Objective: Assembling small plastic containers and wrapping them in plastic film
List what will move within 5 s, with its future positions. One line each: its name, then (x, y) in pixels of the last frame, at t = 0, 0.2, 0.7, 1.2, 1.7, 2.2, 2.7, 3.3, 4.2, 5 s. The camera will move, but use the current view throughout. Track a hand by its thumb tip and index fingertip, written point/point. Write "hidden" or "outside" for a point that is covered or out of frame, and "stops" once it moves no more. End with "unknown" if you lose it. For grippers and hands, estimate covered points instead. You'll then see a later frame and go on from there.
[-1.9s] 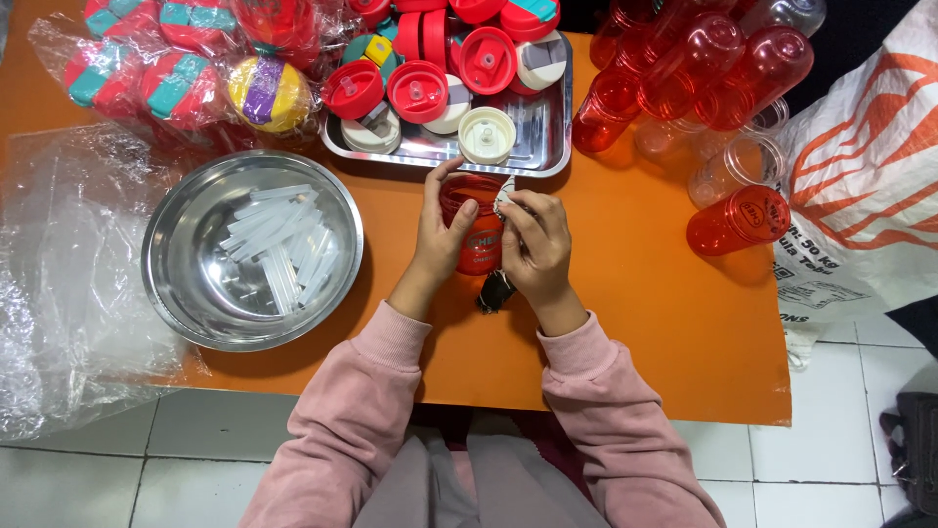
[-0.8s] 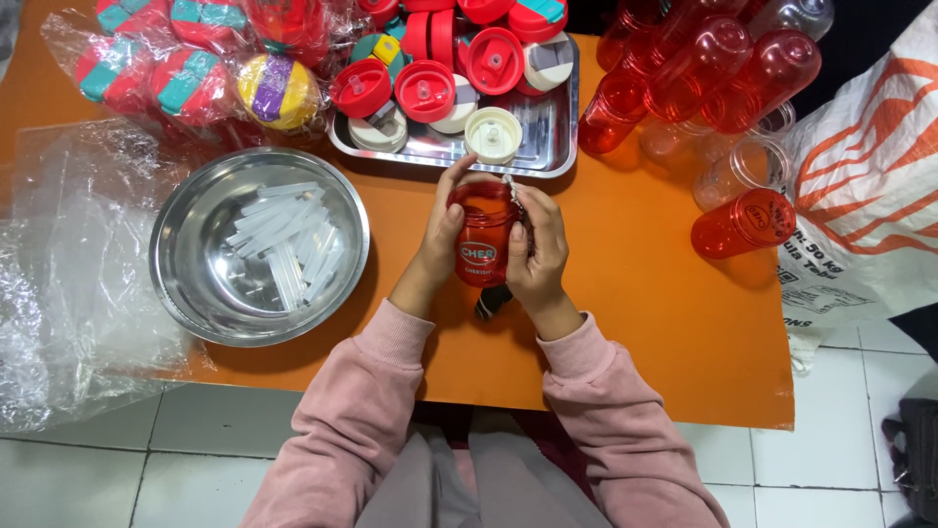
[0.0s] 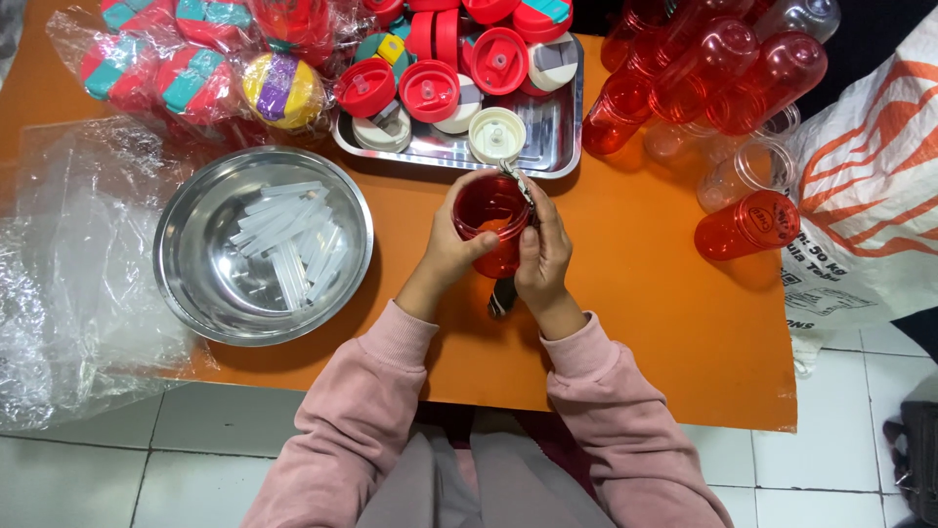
red translucent plastic cup: (491, 223) (474, 215) (475, 236) (485, 227) (461, 189) (486, 206) (482, 207) (482, 220) stops
green and white patterned cloth: (504, 290) (498, 240) (487, 307) (502, 313) (520, 272) (534, 283) (535, 277) stops
left hand: (498, 243)/(490, 168) (469, 204)/(466, 160) (440, 223)/(489, 157) (471, 226)/(476, 170) (491, 209)/(418, 140) (520, 237)/(462, 153) (473, 208)/(465, 181) (319, 286)/(305, 278) (282, 280)/(287, 271) (381, 231)/(401, 223)
right hand: (531, 232)/(529, 185) (500, 249)/(501, 203) (514, 246)/(510, 198) (495, 220)/(470, 202) (529, 199)/(520, 223) (525, 217)/(528, 206) (530, 214)/(533, 199) (329, 284)/(326, 273) (338, 262)/(329, 258) (403, 264)/(393, 242)

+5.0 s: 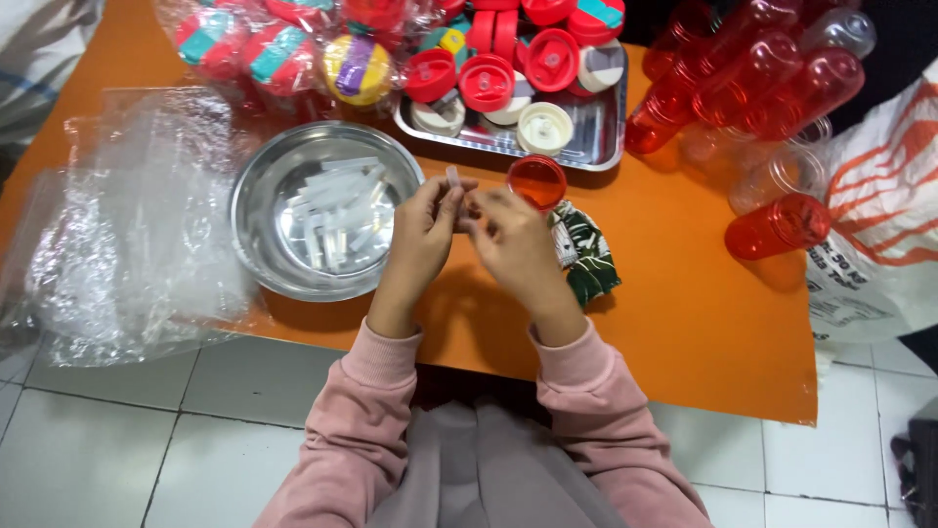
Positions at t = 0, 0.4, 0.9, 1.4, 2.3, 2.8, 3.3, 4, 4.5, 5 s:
green and white patterned cloth: (585, 254) (575, 262) (592, 235) (549, 204) (554, 213) (566, 227) stops
clear plastic straw: (456, 195) (528, 153) (533, 146) (545, 164) (539, 178) (537, 186) (555, 180) stops
left hand: (455, 187)/(472, 182) (526, 139)/(534, 136) (537, 162)/(547, 151) (537, 172)/(554, 161) (538, 181)/(550, 170) (535, 181)/(551, 182) (551, 181)/(565, 198) (539, 179)/(545, 211) (540, 185)/(547, 202) (542, 190)/(544, 223)
right hand: (467, 223)/(462, 200) (567, 226)/(570, 195) (610, 200)/(604, 194) (556, 174)/(554, 160) (568, 169)/(555, 167) (572, 180)/(558, 172) (584, 159)/(581, 149) (577, 170)/(579, 139) (579, 163)/(595, 130) (588, 152)/(589, 165)

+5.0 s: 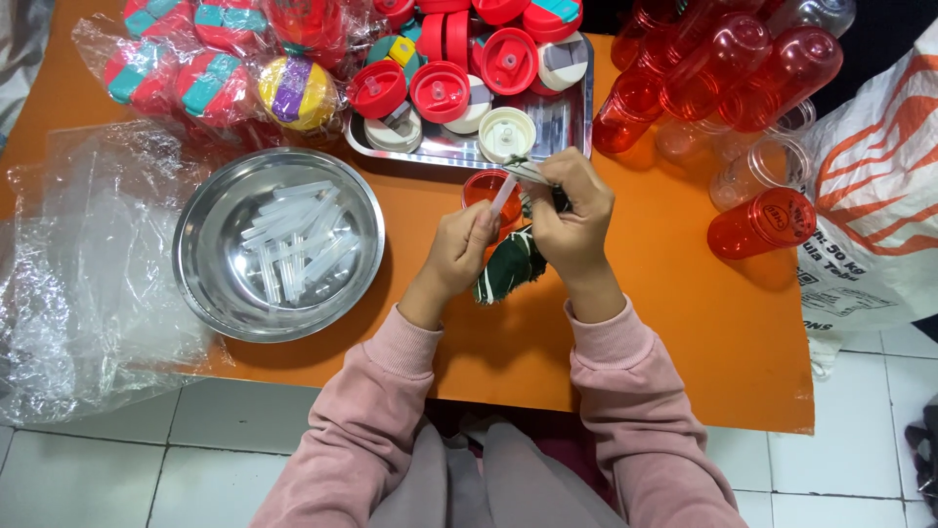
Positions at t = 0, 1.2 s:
green and white patterned cloth: (520, 242) (511, 258)
left hand: (486, 210)/(494, 243) (467, 202)/(484, 232)
right hand: (525, 170)/(527, 184) (499, 210)/(510, 158)

